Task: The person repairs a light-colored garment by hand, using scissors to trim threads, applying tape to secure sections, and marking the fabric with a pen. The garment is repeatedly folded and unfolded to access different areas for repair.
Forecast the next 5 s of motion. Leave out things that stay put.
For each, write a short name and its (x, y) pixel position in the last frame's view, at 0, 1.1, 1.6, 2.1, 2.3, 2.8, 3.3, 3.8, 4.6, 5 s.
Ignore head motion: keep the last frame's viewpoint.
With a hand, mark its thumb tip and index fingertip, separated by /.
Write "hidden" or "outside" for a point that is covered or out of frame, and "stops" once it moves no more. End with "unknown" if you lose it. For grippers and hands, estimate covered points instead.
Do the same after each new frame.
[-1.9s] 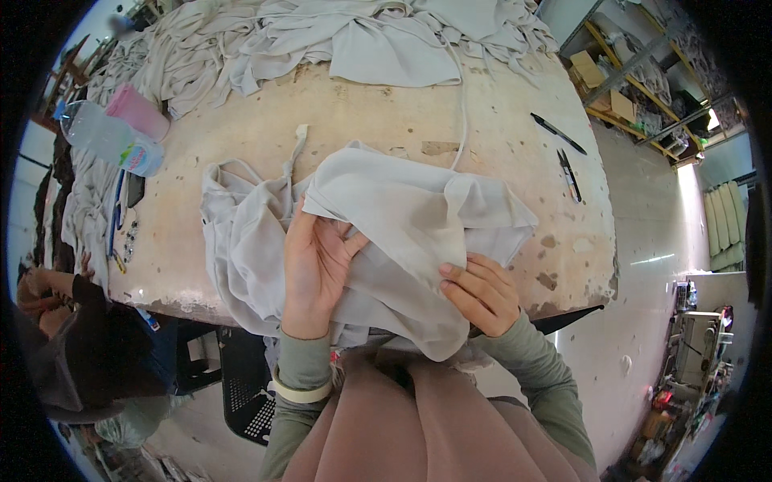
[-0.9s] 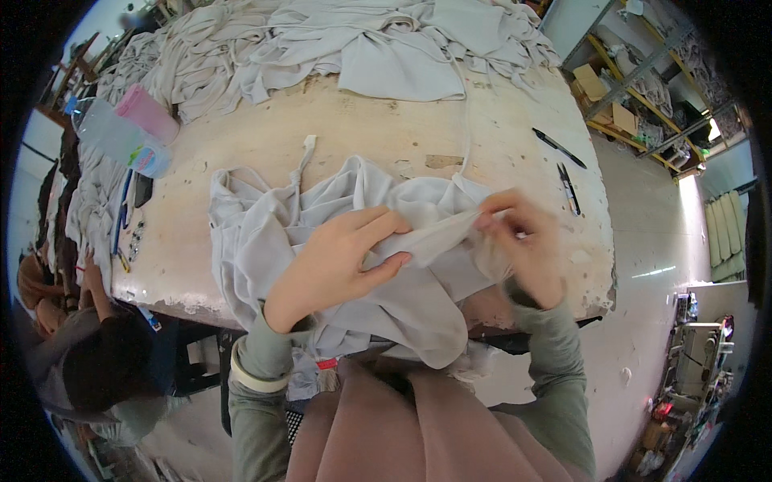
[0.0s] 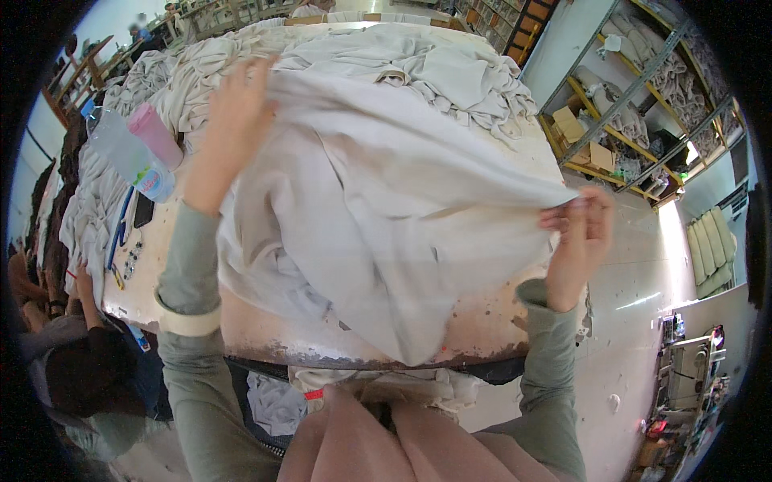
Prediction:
light gray drawstring garment: (368, 205) (339, 228) (349, 232) (343, 232) (340, 228) (350, 238) (395, 231) (389, 240) (350, 281) (342, 249)
roll of masking tape: (188, 321) (293, 400) (271, 410) (291, 414) (279, 393) (245, 372) (233, 341) (208, 384) (220, 413) (218, 421)
left hand: (267, 94)/(271, 61) (380, 254)/(388, 234) (283, 275)/(283, 277) (403, 322)/(414, 300) (406, 293)/(418, 283) (349, 224)/(365, 195) (312, 166)/(309, 145) (218, 170)/(218, 157) (254, 269)/(251, 246) (194, 246)/(194, 243)
right hand: (577, 201)/(576, 190) (524, 239)/(534, 231) (533, 244)/(543, 239) (444, 321)/(426, 278) (475, 321)/(457, 298) (653, 315)/(653, 317) (667, 300)/(667, 303) (642, 258)/(646, 250) (435, 337)/(423, 303) (542, 160)/(528, 152)

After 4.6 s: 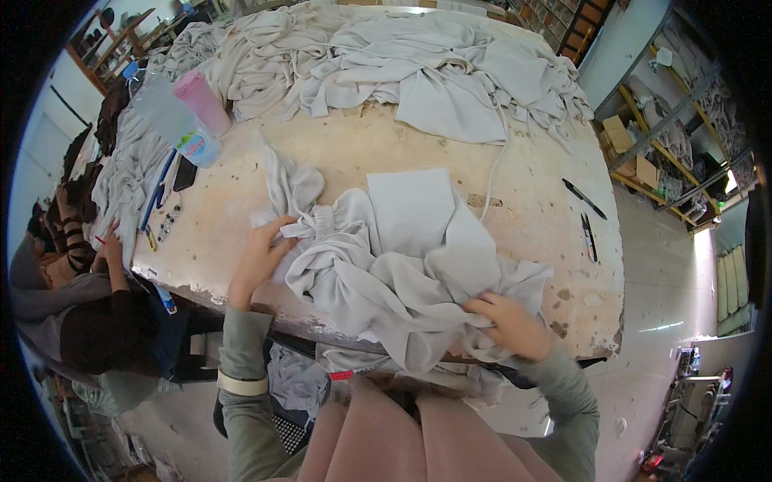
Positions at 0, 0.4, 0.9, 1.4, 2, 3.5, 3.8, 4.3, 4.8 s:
light gray drawstring garment: (398, 265) (398, 231) (406, 240) (424, 261) (433, 259) (451, 243) (465, 240) (469, 241) (472, 241)
roll of masking tape: (244, 384) (241, 393) (251, 405) (259, 415) (288, 419) (311, 405) stops
left hand: (300, 242)/(298, 218) (239, 213)/(239, 210) (288, 274)/(280, 258) (302, 292)/(299, 280) (362, 323)/(364, 317) (409, 297)/(406, 296) (376, 273)/(374, 285) (360, 272)/(360, 285) (350, 275)/(345, 287)
right hand: (473, 332)/(467, 296) (599, 167)/(585, 158) (487, 233)/(492, 211) (537, 278)/(528, 259) (542, 218)/(535, 199) (571, 178)/(564, 186) (619, 184)/(612, 197) (616, 192)/(609, 203) (619, 203)/(614, 215)

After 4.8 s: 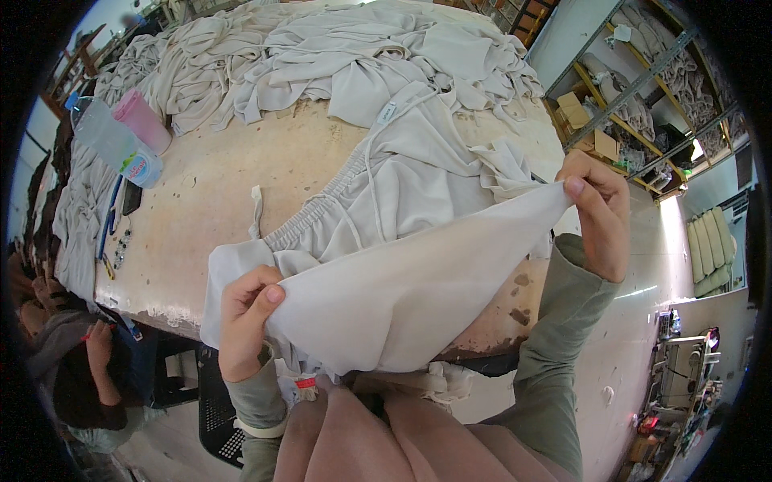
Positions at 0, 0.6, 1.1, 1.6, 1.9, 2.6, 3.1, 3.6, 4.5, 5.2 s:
light gray drawstring garment: (398, 241) (385, 253) (371, 248) (371, 248) (371, 248) (371, 248) (371, 248) (377, 244) (380, 239) (377, 264)
roll of masking tape: (259, 429) (224, 424) (248, 426) (286, 399) (309, 331) (388, 290) (423, 314) (299, 243) (313, 242) (255, 273)
small piece of masking tape: hidden hidden hidden hidden hidden hidden (466, 305) (411, 262) (386, 273) hidden
left hand: (279, 288)/(280, 300) (193, 316)/(191, 314) (216, 265)/(215, 267) (175, 241)/(184, 217) (364, 330)/(391, 312) (398, 332)/(396, 304) (448, 347)/(461, 337) (368, 270)/(360, 251) (378, 283)/(363, 274) (290, 338)/(281, 325)
right hand: (569, 182)/(566, 195) (526, 231)/(522, 238) (403, 315)/(394, 300) (270, 431)/(265, 342) (329, 368)/(363, 277) (419, 302)/(425, 291) (477, 310)/(486, 299) (417, 260)/(414, 249) (383, 258)/(386, 247) (553, 172)/(545, 174)

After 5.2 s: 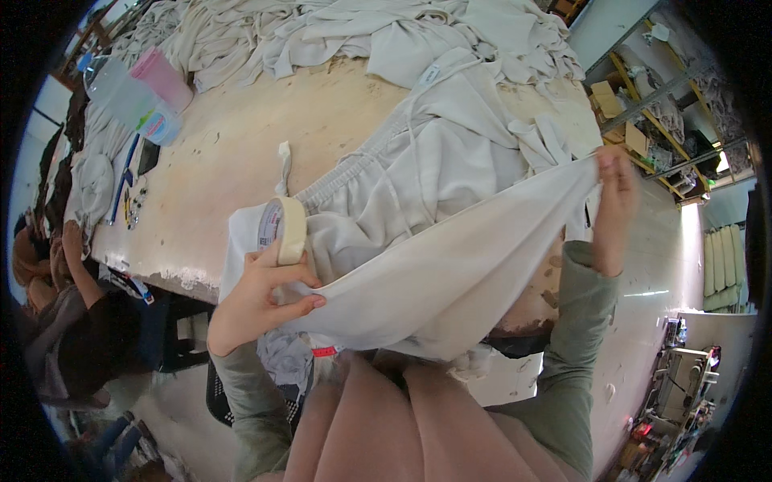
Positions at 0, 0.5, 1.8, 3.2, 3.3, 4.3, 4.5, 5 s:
light gray drawstring garment: (422, 229) (417, 227) (416, 224) (430, 225) (430, 225) (447, 204) (446, 205) (436, 204)
roll of masking tape: (282, 233) (239, 247) (293, 283) (250, 242) (251, 242) (287, 254) (304, 250) (260, 244)
left hand: (316, 304)/(308, 290) (242, 255)/(253, 251) (321, 317)/(316, 309) (262, 248)/(267, 251) (261, 248)/(267, 252) (305, 274)/(305, 266) (318, 264)/(322, 259) (287, 267)/(279, 252)
right hand: (602, 155)/(592, 156) (578, 160)/(576, 144) (613, 97)/(599, 90) (443, 212)/(436, 213) (444, 212)/(436, 214) (583, 132)/(588, 123) (488, 167)/(474, 143) (458, 209)/(448, 196)

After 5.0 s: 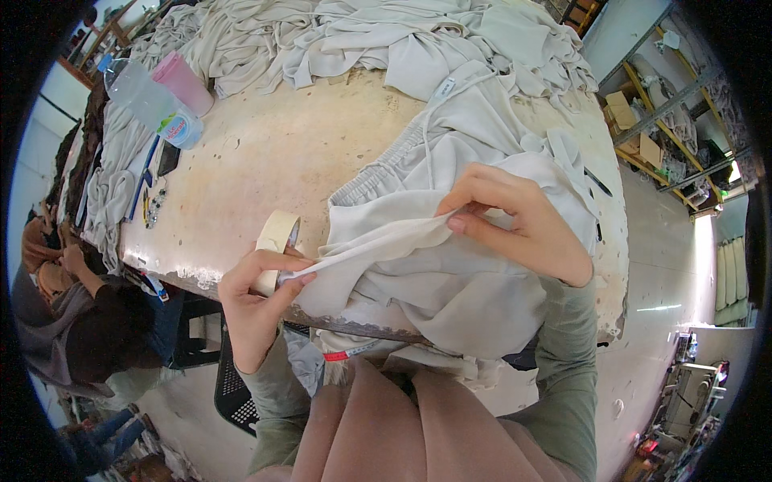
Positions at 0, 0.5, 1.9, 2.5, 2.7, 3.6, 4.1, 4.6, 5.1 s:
light gray drawstring garment: (446, 217) (503, 177) (503, 177) (511, 208) (507, 211) (520, 220) (543, 256) (531, 203) (435, 95)
roll of masking tape: (277, 249) (388, 251) (432, 290) (448, 307) (437, 294) (440, 328) (419, 116) (324, 39) (110, 173)
small piece of masking tape: hidden hidden (524, 207) (624, 198) (643, 187) (681, 220) hidden (706, 103) (650, 157)
left hand: (303, 272)/(296, 258) (388, 286)/(361, 227) (424, 254)/(447, 244) (440, 264)/(432, 223) (436, 272)/(424, 222) (424, 350)/(445, 336) (473, 120)/(449, 112) outside (115, 158)/(110, 152)
right hand: (468, 222)/(459, 209) (445, 239)/(433, 192) (469, 238)/(484, 201) (521, 252)/(566, 205) (509, 254)/(579, 190) (592, 297)/(617, 258) (659, 320)/(675, 292) (720, 142)/(724, 120) (605, 203)/(633, 161)

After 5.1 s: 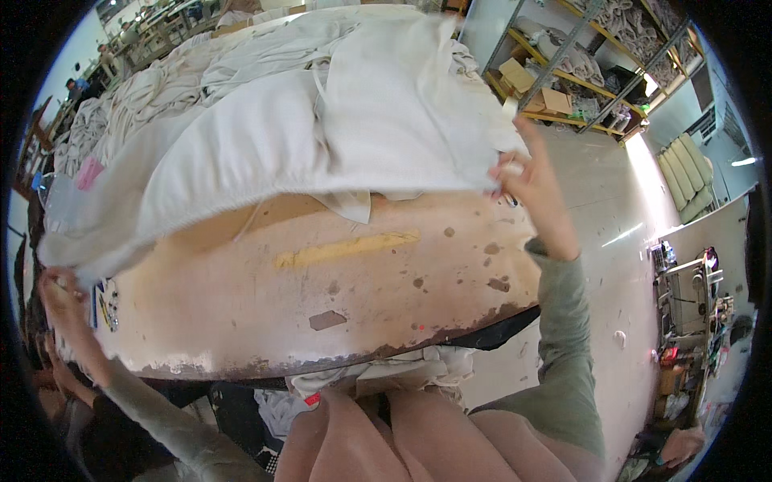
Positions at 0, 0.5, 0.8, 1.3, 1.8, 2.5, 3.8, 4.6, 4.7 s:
light gray drawstring garment: (302, 139) (318, 195) (314, 194) (336, 233) (331, 224) (328, 222) (339, 220) (320, 228) (321, 228)
roll of masking tape: (66, 287) (139, 293) (327, 242) (321, 316) (375, 254) (354, 262) (268, 342) (306, 354) (303, 365)
black pen: (491, 152) (491, 152) (491, 152) (491, 152) (491, 152) (491, 152) (545, 170) (446, 228) (456, 239)
small piece of masking tape: (510, 110) (512, 173) (521, 167) (449, 148) (424, 249) (412, 262) (406, 268) stops
left hand: (66, 272)/(60, 267) (187, 272)/(169, 254) (366, 266)/(365, 242) (355, 331)/(362, 314) (397, 290)/(414, 272) (387, 297)/(406, 273) (356, 337)/(373, 317) (405, 320)/(409, 280) (401, 322)/(406, 286)
right hand: (497, 171)/(515, 120) (498, 231)/(519, 183) (507, 225)/(534, 178) (453, 207)/(460, 174) (434, 258)/(434, 240) (420, 269)/(425, 249) (587, 139)/(560, 170) (431, 217)/(420, 220) (411, 241)/(414, 245)

